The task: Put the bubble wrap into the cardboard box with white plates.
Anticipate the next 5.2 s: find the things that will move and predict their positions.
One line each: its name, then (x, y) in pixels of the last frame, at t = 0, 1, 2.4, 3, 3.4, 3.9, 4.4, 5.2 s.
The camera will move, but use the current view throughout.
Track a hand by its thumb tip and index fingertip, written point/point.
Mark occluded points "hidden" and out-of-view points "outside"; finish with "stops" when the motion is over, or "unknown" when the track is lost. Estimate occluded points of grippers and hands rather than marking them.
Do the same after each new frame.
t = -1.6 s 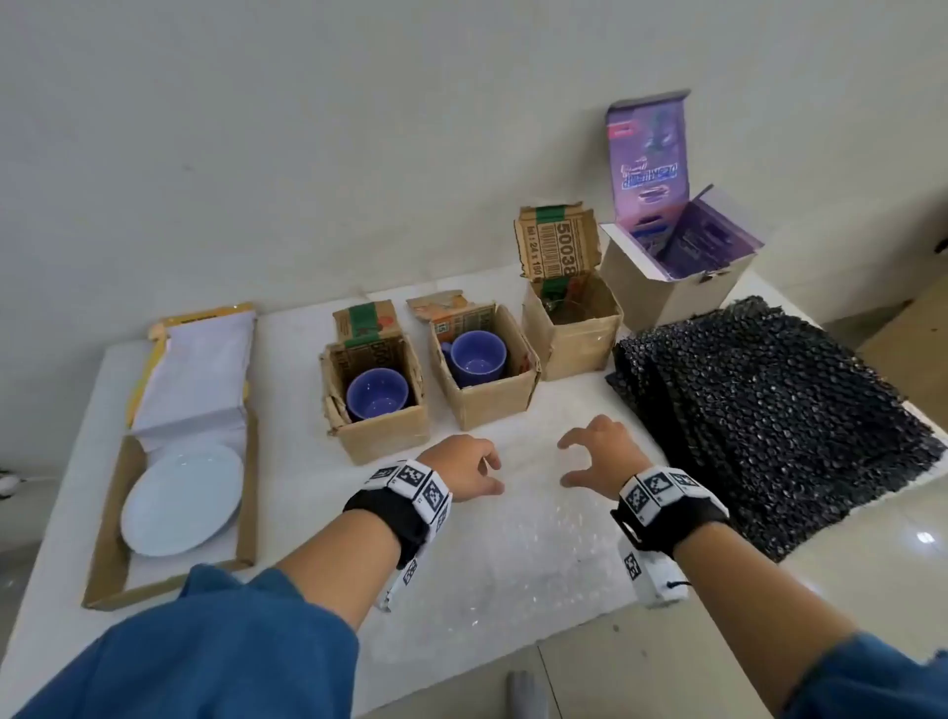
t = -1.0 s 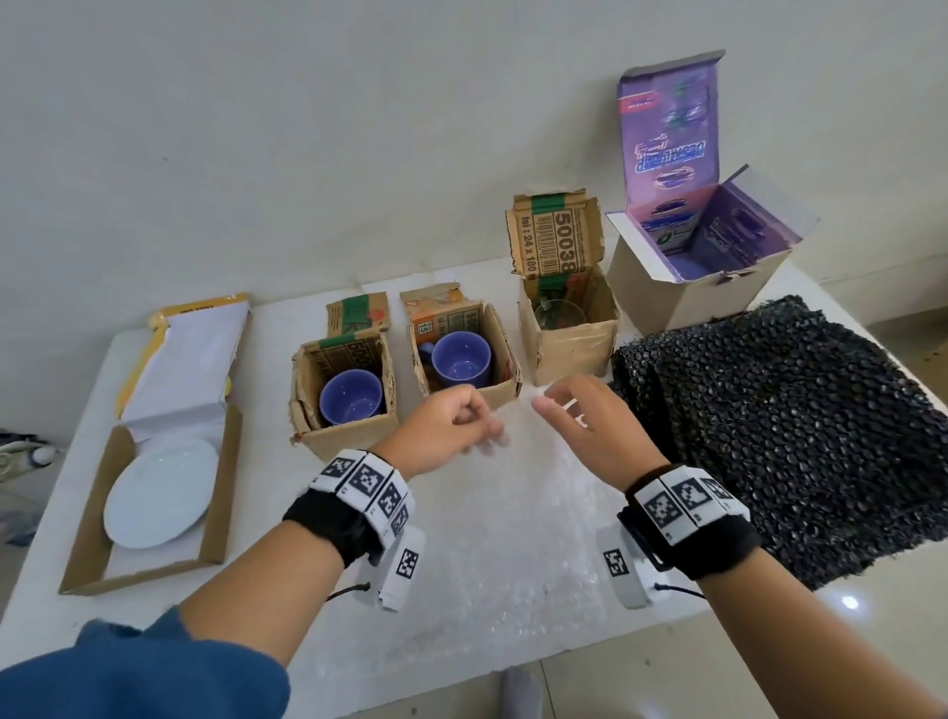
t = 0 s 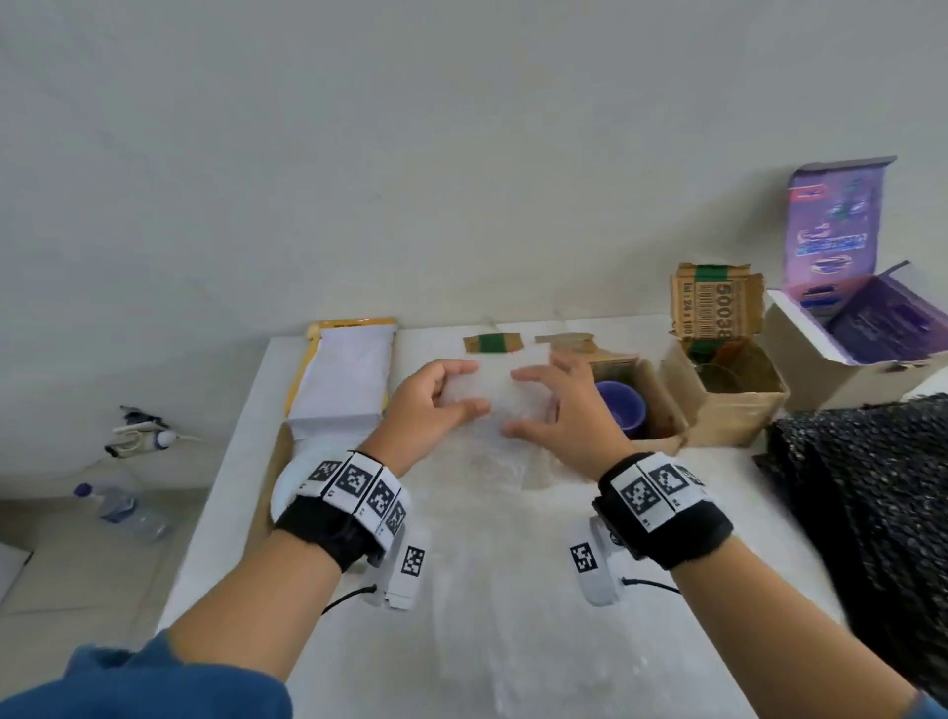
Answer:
clear bubble wrap sheet: (492, 415) (328, 423) (328, 435) (332, 431) (341, 429) (332, 434) stops
clear bubble wrap sheet: hidden hidden hidden hidden hidden hidden (627, 592) (592, 461)
left hand: (489, 400)/(476, 366) (295, 425)/(281, 404) (302, 460)/(312, 454) (302, 477)/(316, 433) (314, 438)/(325, 414) (570, 544)/(552, 520) (615, 551)/(603, 544) (575, 461)/(562, 442)
right hand: (504, 430)/(513, 374) (333, 415)/(355, 396) (344, 428)/(342, 430) (344, 453)/(334, 426) (346, 416)/(344, 397) (640, 532)/(650, 522) (650, 555)/(658, 554) (601, 445)/(626, 378)

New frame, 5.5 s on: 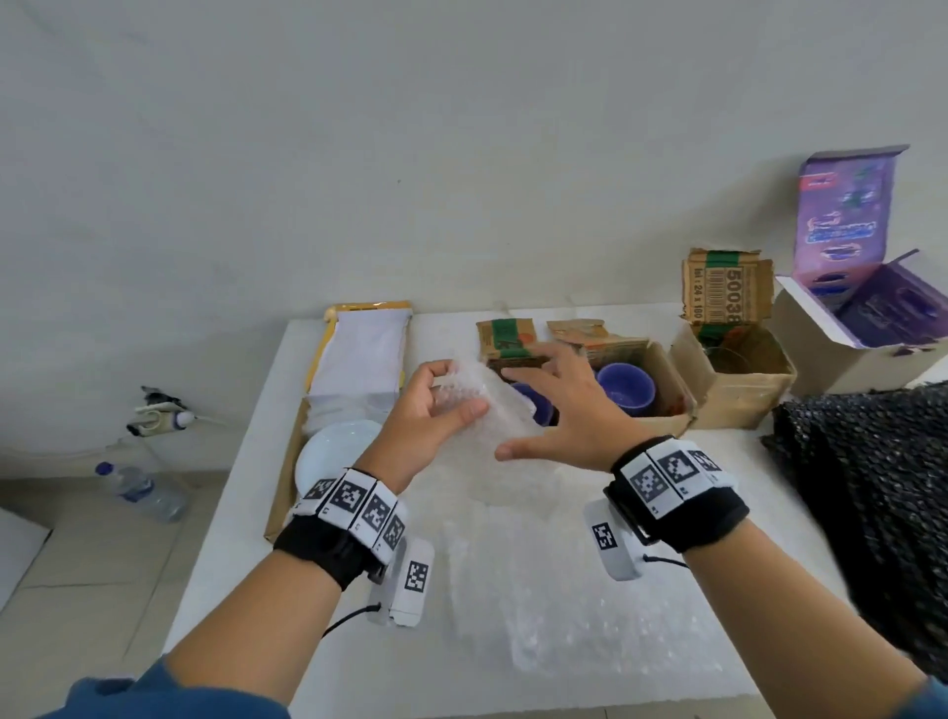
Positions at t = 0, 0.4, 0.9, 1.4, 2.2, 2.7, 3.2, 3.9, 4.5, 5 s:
clear bubble wrap sheet: (486, 418) (382, 374) (368, 391) (373, 403) (379, 408) (380, 409) (378, 410) (376, 409) (377, 409) (348, 413)
left hand: (484, 398)/(463, 367) (385, 385)/(372, 337) (360, 388)/(360, 376) (362, 402)/(362, 400) (365, 416)/(370, 406) (364, 409)/(376, 408) (366, 421)/(369, 414) (364, 440)/(373, 411) (362, 440)/(379, 413) (505, 516)/(498, 510)
right hand: (498, 453)/(500, 372) (390, 379)/(402, 378) (381, 390)/(395, 378) (386, 415)/(386, 408) (395, 425)/(395, 429) (403, 474)/(396, 453) (377, 438)/(380, 423) (390, 482)/(395, 443) (375, 427)/(380, 414) (577, 519)/(593, 516)

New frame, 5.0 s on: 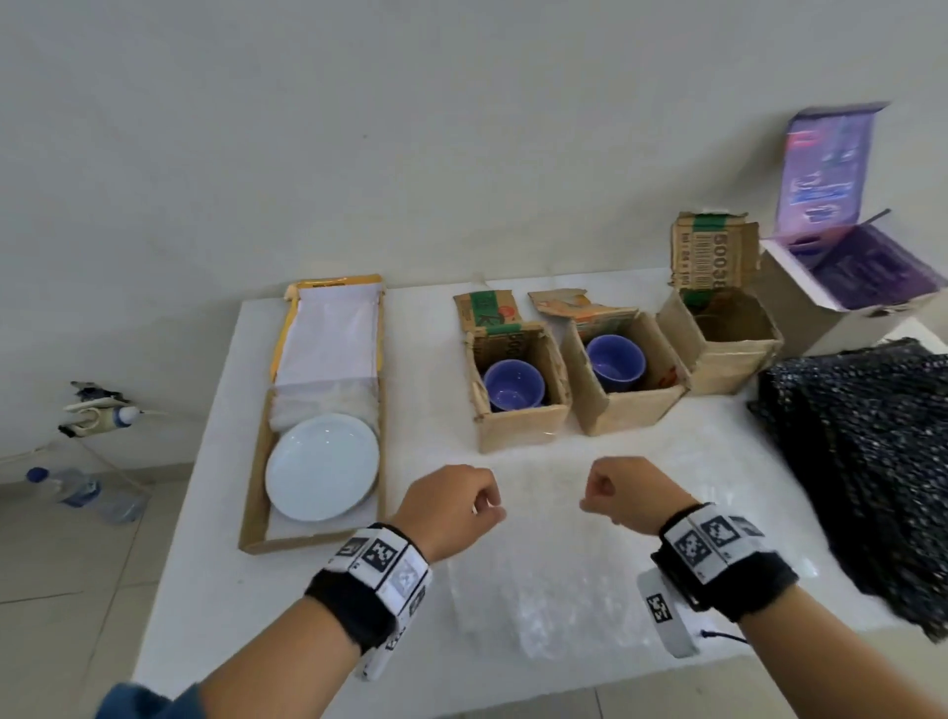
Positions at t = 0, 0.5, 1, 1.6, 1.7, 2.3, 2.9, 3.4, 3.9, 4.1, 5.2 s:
clear bubble wrap sheet: hidden (581, 568) (620, 432) (464, 397) (417, 394) (273, 417) (281, 509) (290, 519) (281, 527) stops
left hand: (507, 505)/(497, 499) (557, 533)/(533, 512) (627, 459)/(588, 400) (462, 417)/(433, 391) (410, 409)/(379, 378) (273, 420)/(263, 403) (281, 494)/(276, 482) (281, 507)/(287, 507) (269, 513)/(285, 512) (268, 511)/(282, 507) (276, 525)/(283, 506)
right hand: (578, 500)/(596, 498) (599, 527)/(610, 522) (643, 412)/(653, 395) (506, 387)/(534, 354) (447, 393)/(489, 333) (283, 414)/(297, 409) (304, 497)/(312, 492) (319, 513)/(311, 500) (298, 523)/(295, 507) (297, 520)/(292, 506) (311, 513)/(313, 518)

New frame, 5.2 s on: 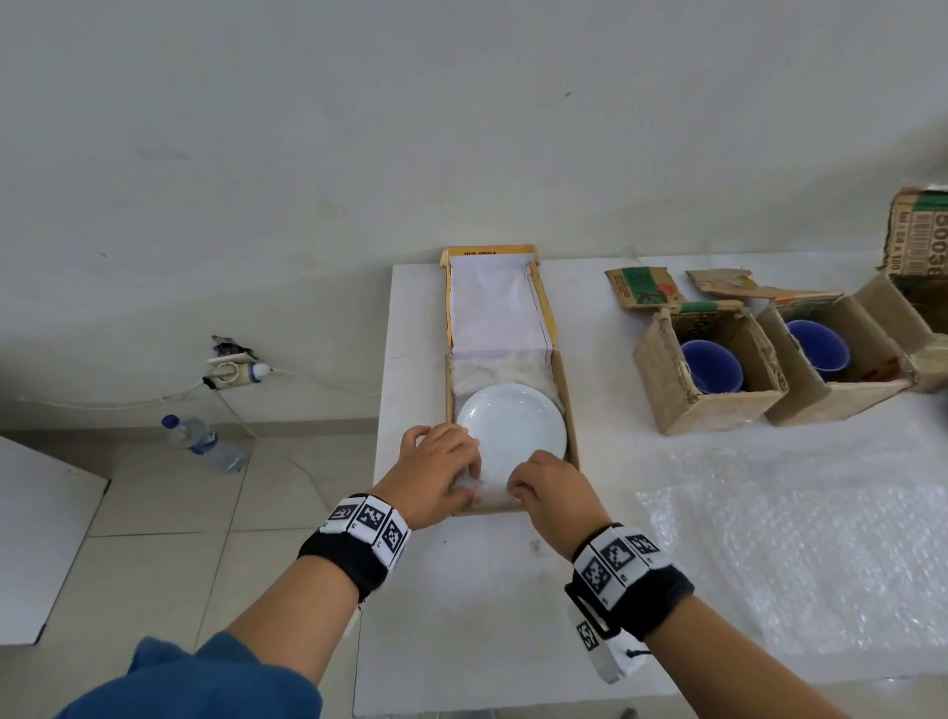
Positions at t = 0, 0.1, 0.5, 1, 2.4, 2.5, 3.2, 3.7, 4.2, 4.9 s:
clear bubble wrap sheet: hidden hidden hidden hidden (883, 458) (876, 441) (674, 402) (559, 423) (540, 478) (533, 487)
left hand: (478, 490)/(476, 471) (480, 489)/(475, 478) (479, 483)/(471, 483) (482, 470)/(490, 462) (929, 474)/(831, 391) (900, 445)/(867, 419) (632, 403)/(642, 360) (541, 431)/(527, 425) (523, 482)/(525, 465) (525, 487)/(525, 469)
right hand: (512, 481)/(509, 486) (486, 485)/(492, 491) (505, 505)/(504, 514) (536, 509)/(521, 500) (908, 449)/(904, 438) (902, 437)/(895, 414) (690, 442)/(688, 375) (581, 414)/(590, 408) (552, 458)/(552, 441) (597, 518)/(575, 499)

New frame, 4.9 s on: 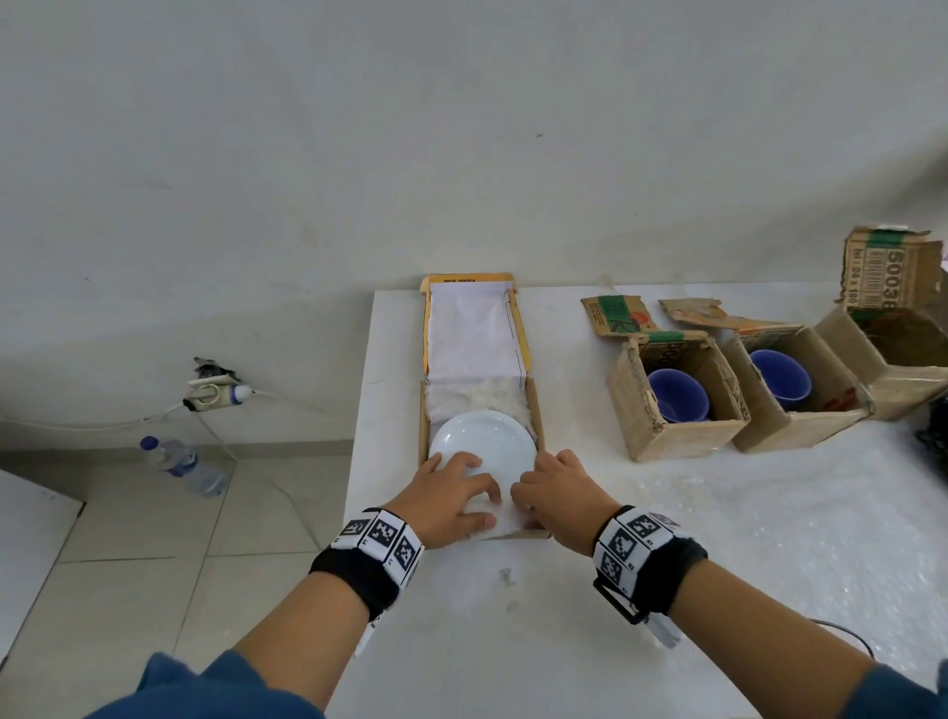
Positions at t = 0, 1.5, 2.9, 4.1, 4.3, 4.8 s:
clear bubble wrap sheet: (504, 514) (487, 524) (460, 514) (482, 521) (491, 523) (533, 524)
left hand: (494, 515)/(497, 496) (489, 531)/(482, 522) (454, 517)/(459, 492) (473, 517)/(461, 523) (477, 533)/(466, 526) (500, 481)/(481, 493)
right hand: (566, 546)/(544, 527) (495, 538)/(502, 542) (485, 523)/(471, 521) (524, 519)/(496, 508) (532, 508)/(509, 507) (578, 492)/(563, 488)

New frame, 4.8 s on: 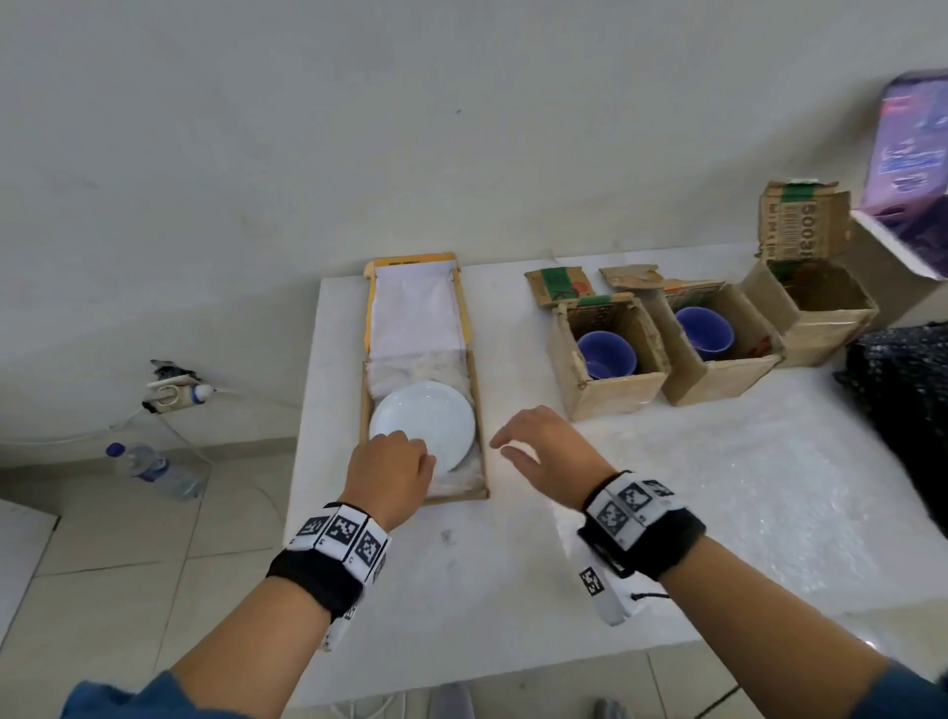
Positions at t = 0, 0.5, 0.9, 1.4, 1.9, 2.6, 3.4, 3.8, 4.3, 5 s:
clear bubble wrap sheet: hidden (678, 517) (699, 476) (759, 482) (804, 446) (498, 346) (422, 424) (425, 426) (414, 427) (423, 429)
left hand: (434, 447)/(420, 460) (637, 481)/(588, 463) (691, 445)/(654, 434) (743, 438)/(704, 430) (809, 427)/(801, 428) (486, 350)/(429, 321) (411, 472)/(397, 381) (409, 480)/(397, 385) (395, 472)/(379, 388) (400, 476)/(386, 392)
right hand: (504, 449)/(491, 448) (710, 470)/(741, 472) (728, 437)/(733, 474) (810, 455)/(804, 445) (830, 430)/(851, 438) (532, 326)/(557, 285) (435, 479)/(436, 382) (460, 476)/(441, 390) (378, 424)/(387, 373) (419, 425)/(430, 369)

